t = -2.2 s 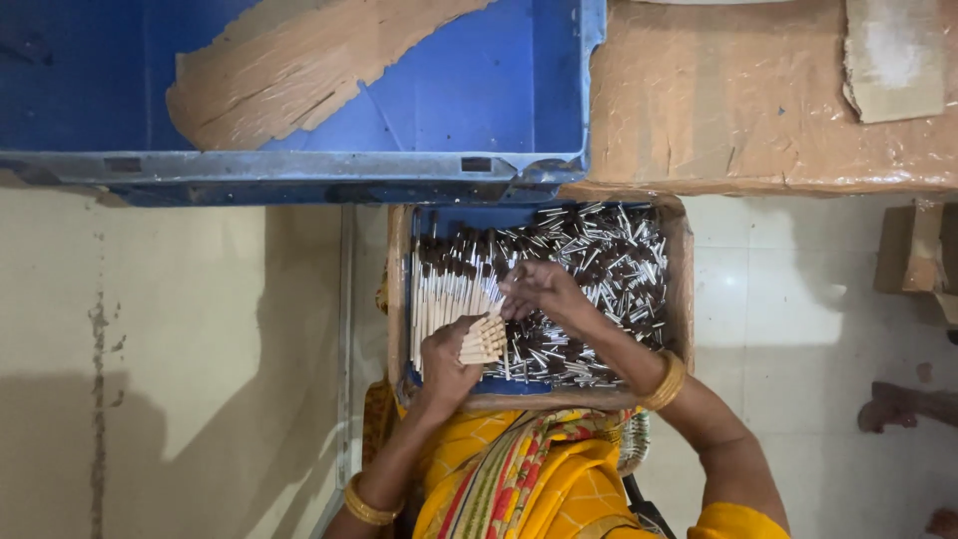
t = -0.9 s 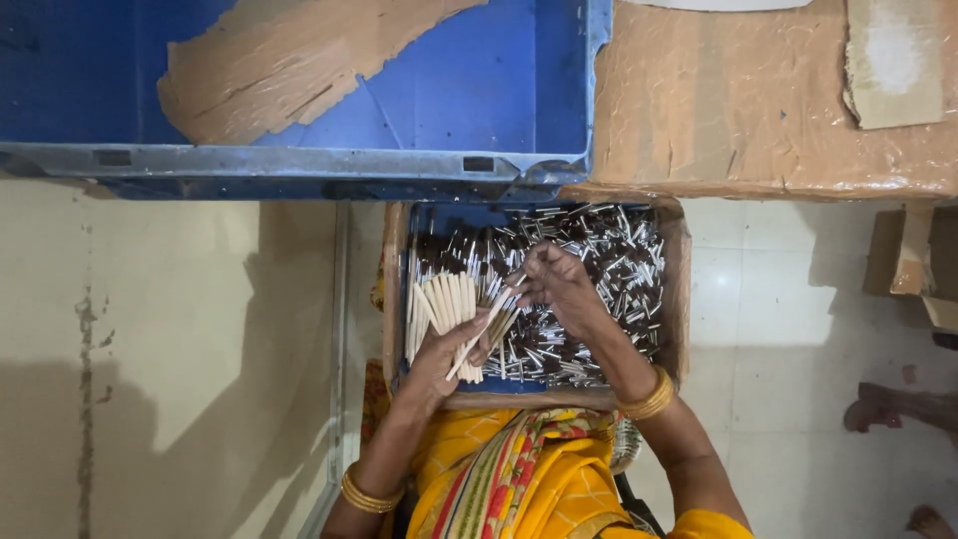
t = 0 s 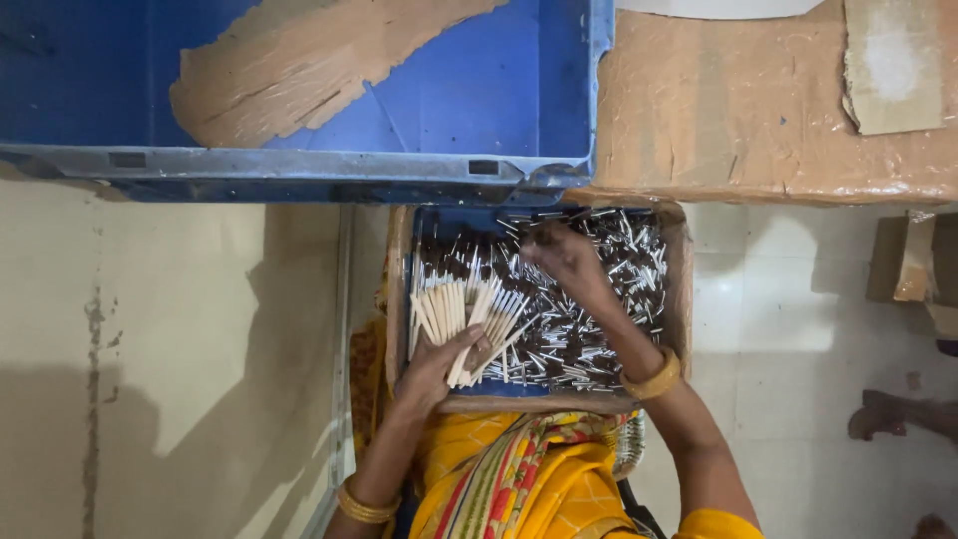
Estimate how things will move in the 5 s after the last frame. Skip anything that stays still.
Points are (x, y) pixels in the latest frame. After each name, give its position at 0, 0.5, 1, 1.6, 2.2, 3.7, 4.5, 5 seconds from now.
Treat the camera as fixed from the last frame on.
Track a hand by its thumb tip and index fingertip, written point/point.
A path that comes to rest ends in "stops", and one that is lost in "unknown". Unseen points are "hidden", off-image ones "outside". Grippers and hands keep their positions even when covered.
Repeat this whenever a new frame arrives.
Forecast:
bundle of bare wooden brush handles: (443, 316) (468, 322) (436, 318) (461, 324) (443, 328) (448, 333) (476, 328) (447, 326)
left hand: (475, 328)/(471, 321) (486, 329)/(482, 314) (462, 327)/(456, 305) (492, 330)/(491, 311) (462, 339)/(463, 333) (468, 343)/(466, 332) (497, 332)/(498, 324) (467, 340)/(467, 325)
right hand: (530, 246)/(527, 242) (510, 277)/(512, 284) (512, 227)/(513, 219) (519, 275)/(516, 277) (527, 226)/(524, 215) (525, 228)/(523, 205) (526, 285)/(524, 288) (524, 230)/(528, 211)

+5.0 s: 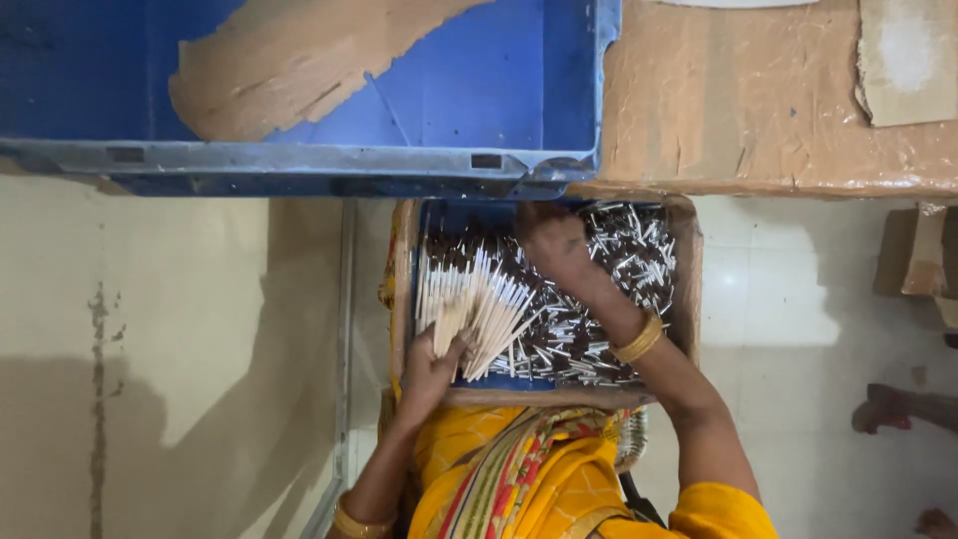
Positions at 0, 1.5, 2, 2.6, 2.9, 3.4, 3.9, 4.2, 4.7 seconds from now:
bundle of bare wooden brush handles: (448, 322) (481, 334) (448, 328) (469, 326) (450, 343) (446, 321) (495, 335) (452, 335) (458, 326)
left hand: (467, 336)/(468, 321) (477, 339)/(479, 315) (478, 341)/(482, 331) (503, 336)/(506, 325) (469, 349)/(469, 333) (480, 334)/(487, 332) (492, 337)/(494, 321) (469, 347)/(470, 334) (479, 339)/(483, 334)
right hand: (525, 226)/(528, 207) (545, 286)/(529, 287) (542, 278)/(533, 270) (531, 293)/(531, 294) (536, 255)/(542, 255) (540, 251)/(540, 247) (521, 285)/(519, 293) (542, 243)/(544, 243) (569, 239)/(559, 229)

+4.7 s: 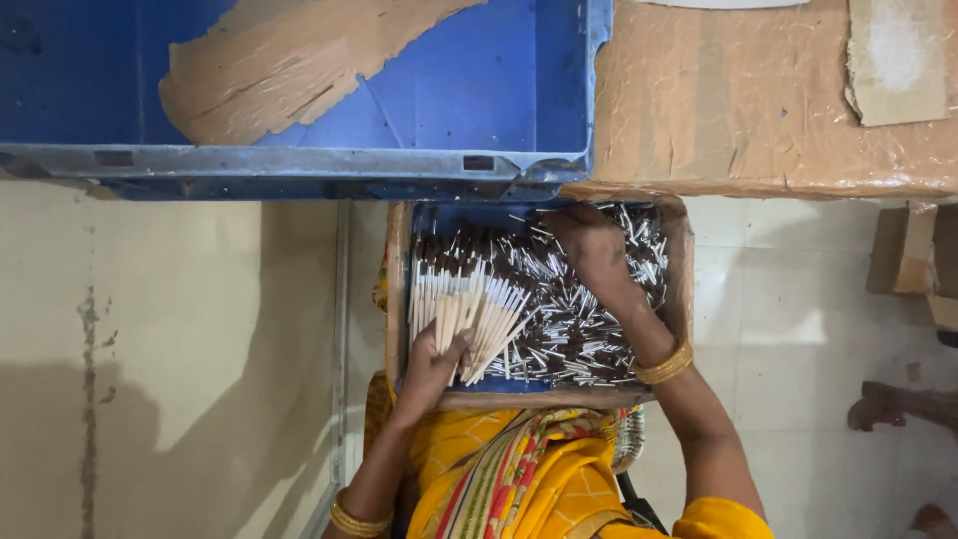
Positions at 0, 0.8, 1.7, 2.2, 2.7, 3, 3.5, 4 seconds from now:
bundle of bare wooden brush handles: (448, 322) (464, 306) (451, 311) (469, 337) (447, 313) (469, 308) (448, 340) (461, 307)
left hand: (469, 335)/(473, 330) (496, 321)/(502, 314) (481, 323)/(490, 323) (469, 338)/(472, 327) (478, 325)/(485, 316) (497, 324)/(505, 317) (463, 341)/(457, 325) (485, 325)/(494, 307)
right hand: (558, 233)/(548, 223) (533, 276)/(533, 277) (527, 257)/(522, 257) (529, 267)/(529, 266) (535, 247)/(532, 242) (529, 278)/(529, 280) (575, 231)/(565, 213) (561, 234)/(569, 230)

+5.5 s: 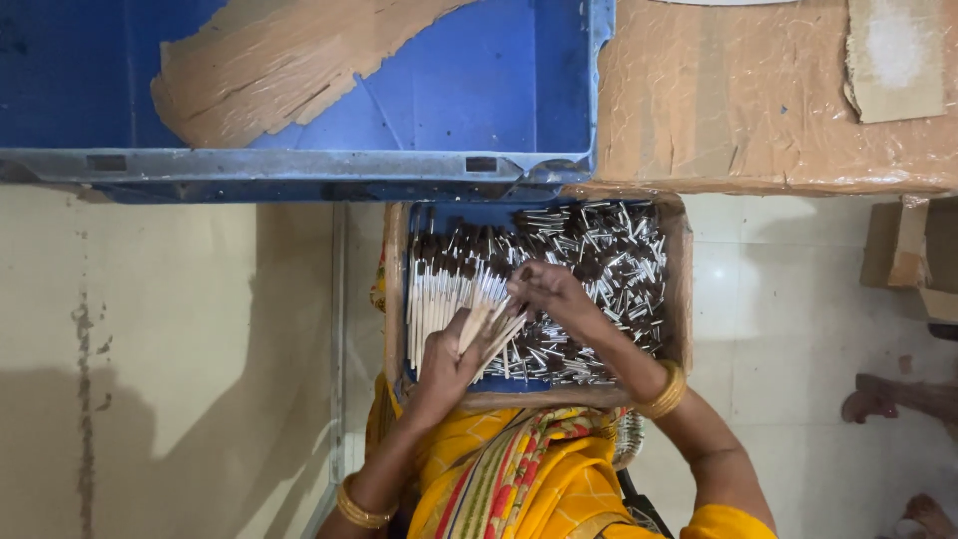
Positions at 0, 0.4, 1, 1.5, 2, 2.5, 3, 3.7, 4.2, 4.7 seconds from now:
bundle of bare wooden brush handles: (474, 325) (432, 337) (459, 312) (451, 324) (437, 319) (455, 320) (438, 344) (459, 320) (438, 343) (468, 318)
left hand: (480, 332)/(486, 321) (449, 351)/(455, 349) (481, 329)/(493, 318) (452, 336)/(448, 318) (462, 329)/(469, 321) (490, 333)/(497, 317) (450, 353)/(447, 330) (489, 331)/(499, 319) (450, 353)/(449, 337) (488, 332)/(501, 316)
right hand: (514, 284)/(513, 292) (533, 224)/(521, 205) (524, 275)/(522, 278) (524, 242)/(520, 236) (526, 250)/(524, 245) (516, 283)/(518, 285) (512, 235)/(507, 223) (515, 285)/(515, 290) (553, 236)/(541, 217) (534, 276)/(533, 274)

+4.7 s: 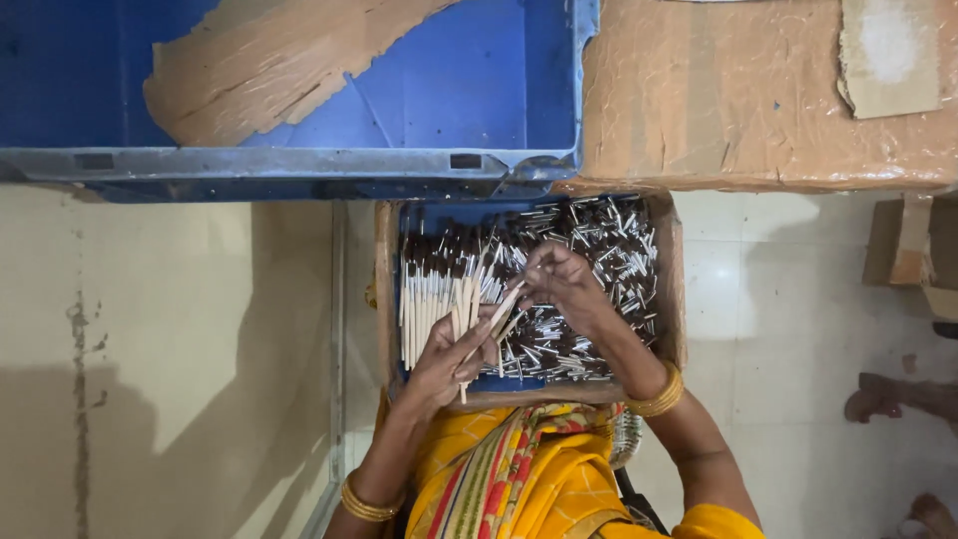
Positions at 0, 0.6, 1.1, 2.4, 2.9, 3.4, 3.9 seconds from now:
bundle of bare wooden brush handles: (464, 313) (466, 327) (454, 326) (457, 304) (472, 328) (446, 311) (486, 312)
left hand: (484, 327)/(497, 311) (488, 334)/(497, 318) (481, 336)/(491, 325) (476, 316)/(492, 302) (459, 334)/(462, 318) (463, 330)/(468, 308) (483, 329)/(490, 317)
right hand: (530, 271)/(528, 269) (522, 286)/(523, 287) (509, 292)/(508, 290) (524, 256)/(522, 256) (531, 260)/(524, 256) (534, 238)/(533, 227) (519, 271)/(520, 276)

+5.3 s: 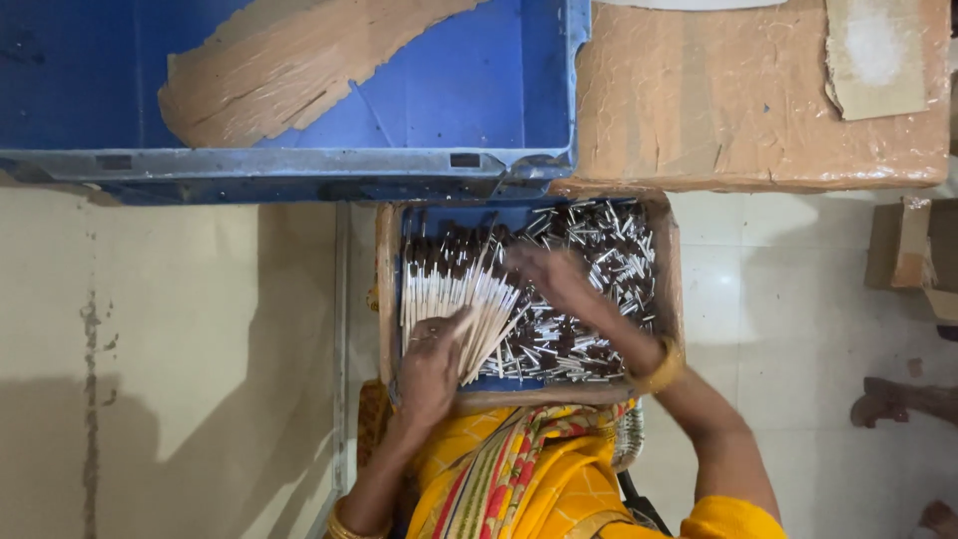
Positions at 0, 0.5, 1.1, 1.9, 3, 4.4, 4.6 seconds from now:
bunch of assembled paintbrushes: (461, 295) (461, 295) (461, 295) (413, 309) (457, 352) (414, 12) outside
left hand: (456, 334)/(464, 312) (459, 334)/(470, 312) (466, 336)/(471, 327) (455, 326)/(385, 277) (478, 371)/(488, 330) (484, 132)/outside outside
right hand: (519, 261)/(512, 263) (522, 242)/(519, 241) (495, 281)/(494, 284) (452, 266)/(442, 258) (459, 284)/(431, 268) (464, 46)/outside outside

